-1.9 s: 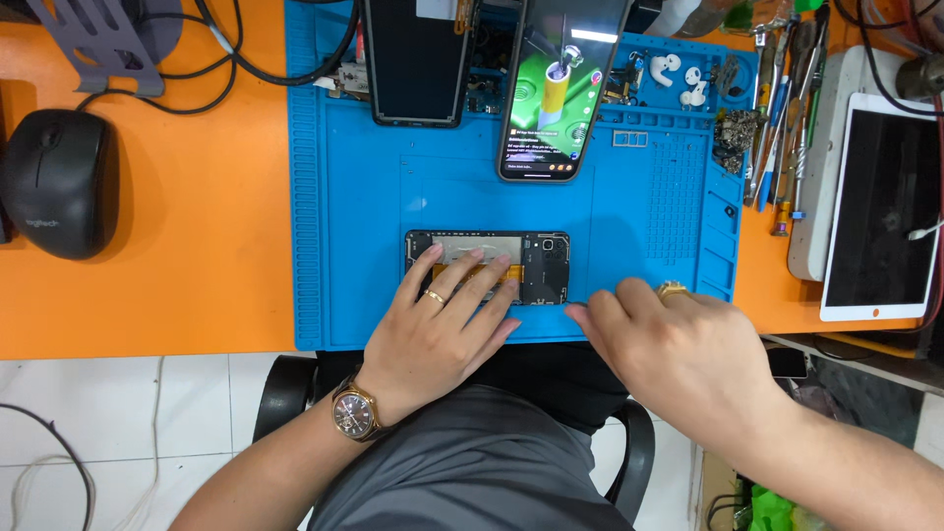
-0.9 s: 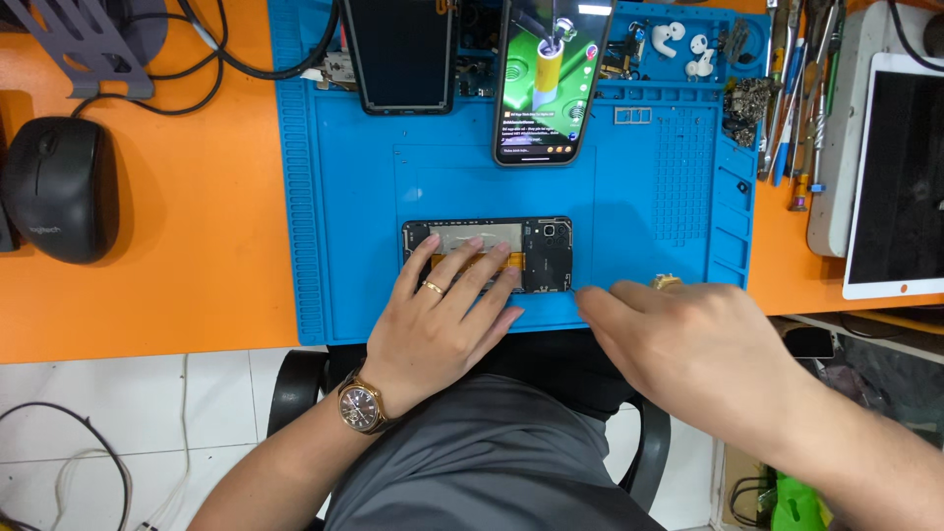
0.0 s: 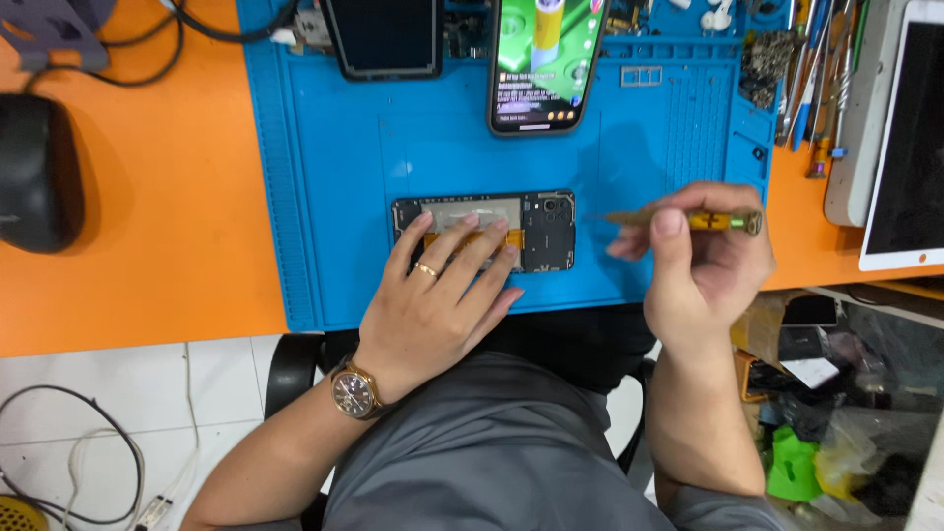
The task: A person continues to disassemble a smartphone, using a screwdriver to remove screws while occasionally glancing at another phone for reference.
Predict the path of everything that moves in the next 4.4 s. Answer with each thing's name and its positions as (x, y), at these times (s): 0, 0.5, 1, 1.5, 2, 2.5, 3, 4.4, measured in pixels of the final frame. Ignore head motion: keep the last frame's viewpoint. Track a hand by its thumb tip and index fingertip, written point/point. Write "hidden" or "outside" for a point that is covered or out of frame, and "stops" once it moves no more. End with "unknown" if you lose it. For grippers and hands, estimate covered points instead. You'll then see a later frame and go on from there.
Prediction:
yellow precision screwdriver: (679, 220) (507, 183) (506, 176) (564, 284) (572, 286) (572, 289) (572, 295) (567, 298)
left hand: (520, 284)/(512, 250) (516, 288)/(509, 252) (494, 290)/(489, 259) (476, 299)/(483, 292) (488, 307)/(482, 293) (488, 303)/(481, 289) (491, 315)/(485, 289) (488, 303)/(486, 286)
right hand: (669, 207)/(674, 208) (489, 187)/(481, 160) (485, 174)/(488, 159) (570, 289)/(562, 269) (576, 289)/(569, 271) (571, 292)/(566, 276) (572, 299)/(565, 281) (561, 306)/(547, 282)

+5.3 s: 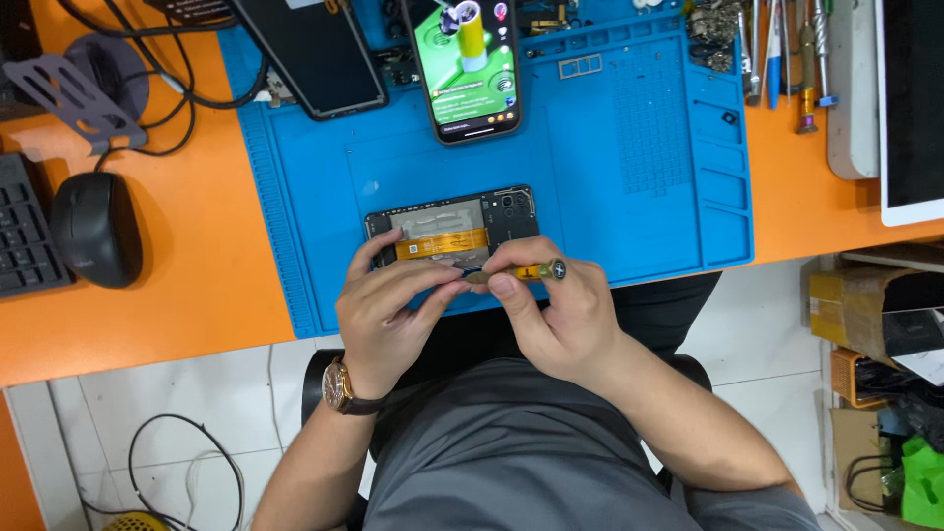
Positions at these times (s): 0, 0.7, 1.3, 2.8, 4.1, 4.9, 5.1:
opened black smartphone with orange flex cable: (453, 235) (453, 235) (470, 260) (435, 249) stops
yellow precision screwdriver: (513, 273) (618, 230) (683, 190) (637, 227) (582, 247) (568, 259) (529, 246)
left hand: (462, 278)/(457, 278) (473, 265)/(459, 219) (509, 258)/(495, 219) (366, 269)/(323, 249) (424, 298)/(378, 221) (384, 214)/(368, 219) (377, 189)/(355, 182)
right hand: (499, 270)/(488, 268) (612, 226)/(593, 225) (697, 181)/(676, 182) (632, 219)/(635, 213) (571, 248)/(581, 235) (561, 261)/(569, 247) (514, 249)/(522, 232)

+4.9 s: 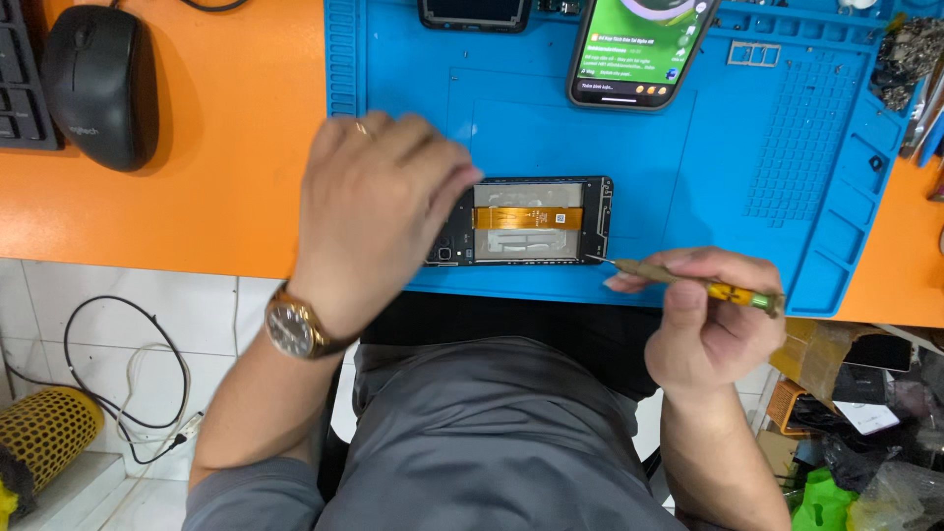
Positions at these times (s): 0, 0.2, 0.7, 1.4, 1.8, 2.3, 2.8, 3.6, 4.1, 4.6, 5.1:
yellow precision screwdriver: (687, 282) (650, 256) (497, 131) (515, 243) (509, 255) (510, 257) (506, 258) (506, 260) (503, 261) (499, 259) (507, 251)
left hand: (480, 170)/(456, 170) (478, 138)/(452, 121) (437, 202)/(417, 150) (436, 217)/(436, 215) (442, 232)/(435, 227) (441, 231)/(433, 227) (442, 231)/(435, 228) (441, 229)/(436, 227) (442, 229)/(436, 229) (442, 228)/(437, 225) (450, 249)/(427, 220)
right hand: (686, 285)/(685, 266) (636, 257)/(640, 236) (478, 140)/(477, 101) (510, 252)/(499, 220) (503, 266)/(493, 233) (502, 265)/(493, 235) (494, 264)/(488, 239) (495, 264)/(491, 238) (487, 263)/(485, 239) (483, 261)/(482, 235) (498, 256)/(499, 229)

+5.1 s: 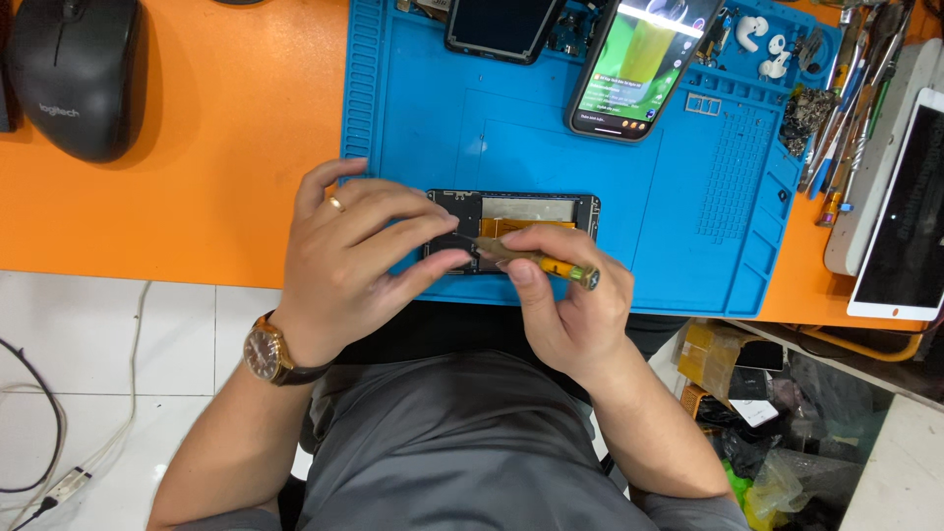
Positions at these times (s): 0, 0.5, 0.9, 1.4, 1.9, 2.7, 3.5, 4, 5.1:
yellow precision screwdriver: (528, 258) (538, 234) (535, 228) hidden hidden hidden hidden hidden (500, 255)
left hand: (471, 256)/(451, 227) (475, 298)/(436, 171) (473, 295)/(442, 180) (468, 286)/(451, 189) (476, 281)/(441, 203) (472, 284)/(447, 192) (472, 277)/(448, 193) (468, 275)/(445, 193) (470, 275)/(451, 188)
right hand: (520, 263)/(519, 238) (531, 238)/(527, 222) (524, 228)/(524, 212) (513, 226)/(494, 212) (507, 202)/(497, 210) (519, 210)/(511, 219) (521, 195)/(513, 240) (504, 204)/(498, 232) (485, 251)/(477, 224)

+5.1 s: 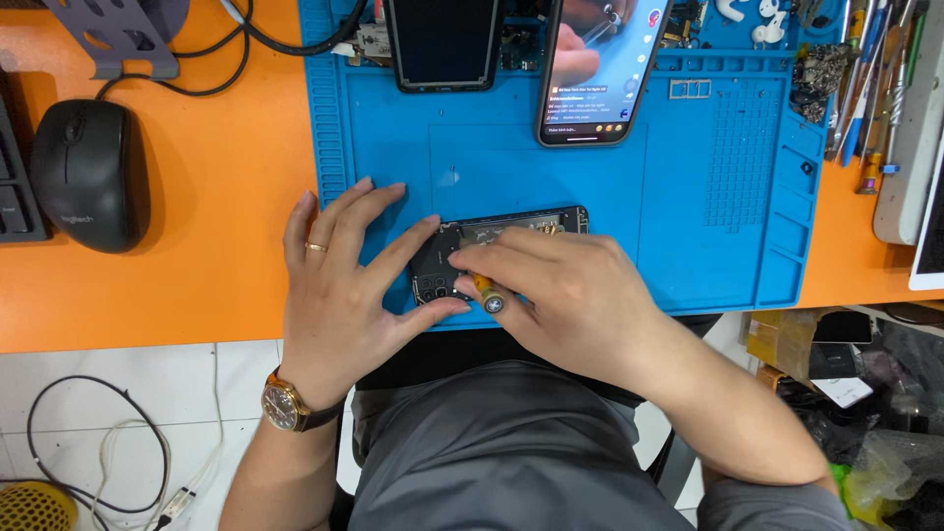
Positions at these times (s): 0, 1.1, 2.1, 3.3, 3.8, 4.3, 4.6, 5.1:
yellow precision screwdriver: (481, 285) (603, 286) (493, 138) (490, 313) (498, 309) (760, 270) (721, 284) (600, 336)
left hand: (465, 302)/(434, 220) (469, 310)/(435, 221) (469, 309)/(427, 222) (420, 270)/(419, 273) (415, 271)/(420, 276) (420, 282)/(405, 238) (392, 262)/(407, 236) (521, 293)/(520, 289)
right hand: (466, 282)/(454, 257) (568, 281)/(564, 266) (477, 145)/(471, 117) (479, 325)/(469, 299) (484, 316)/(474, 292) (775, 274)/(773, 251) (722, 284)/(713, 264) (586, 349)/(581, 324)

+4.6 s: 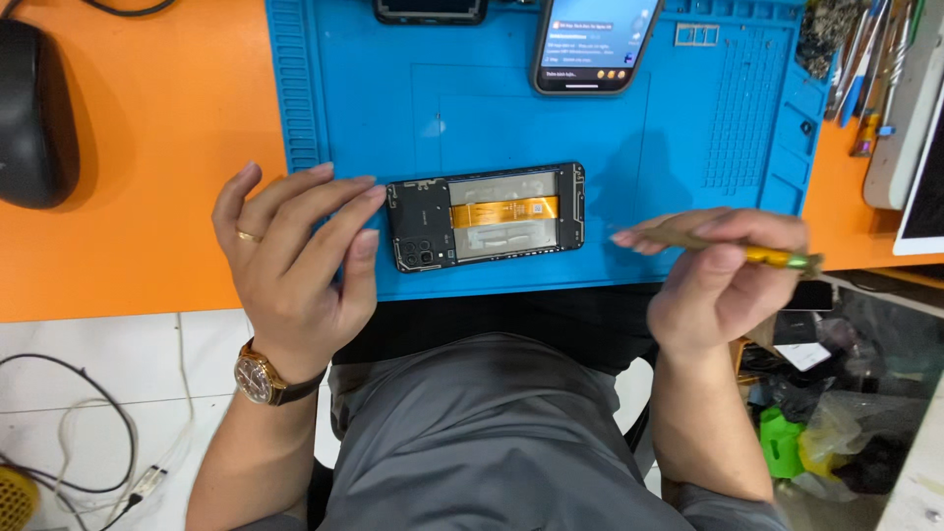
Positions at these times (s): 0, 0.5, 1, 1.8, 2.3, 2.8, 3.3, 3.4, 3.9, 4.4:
yellow precision screwdriver: (723, 248) (592, 305) (693, 250) (629, 245) (581, 229) hidden hidden hidden hidden hidden
left hand: (365, 224)/(382, 196) (508, 260)/(507, 256) (437, 123)/(432, 114) (511, 242)/(502, 204) (515, 250)/(498, 207) (518, 263)/(490, 213) (559, 204)/(561, 222) (562, 215)/(557, 224) (558, 222)/(555, 225) (567, 202)/(551, 205)
right hand: (726, 247)/(713, 227) (577, 318)/(572, 292) (687, 253)/(671, 235) (601, 252)/(613, 231) (570, 248)/(657, 270) (599, 263)/(571, 233) (592, 269)/(592, 235) (622, 255)/(587, 240) (667, 216)/(629, 161) (629, 128)/(591, 40)

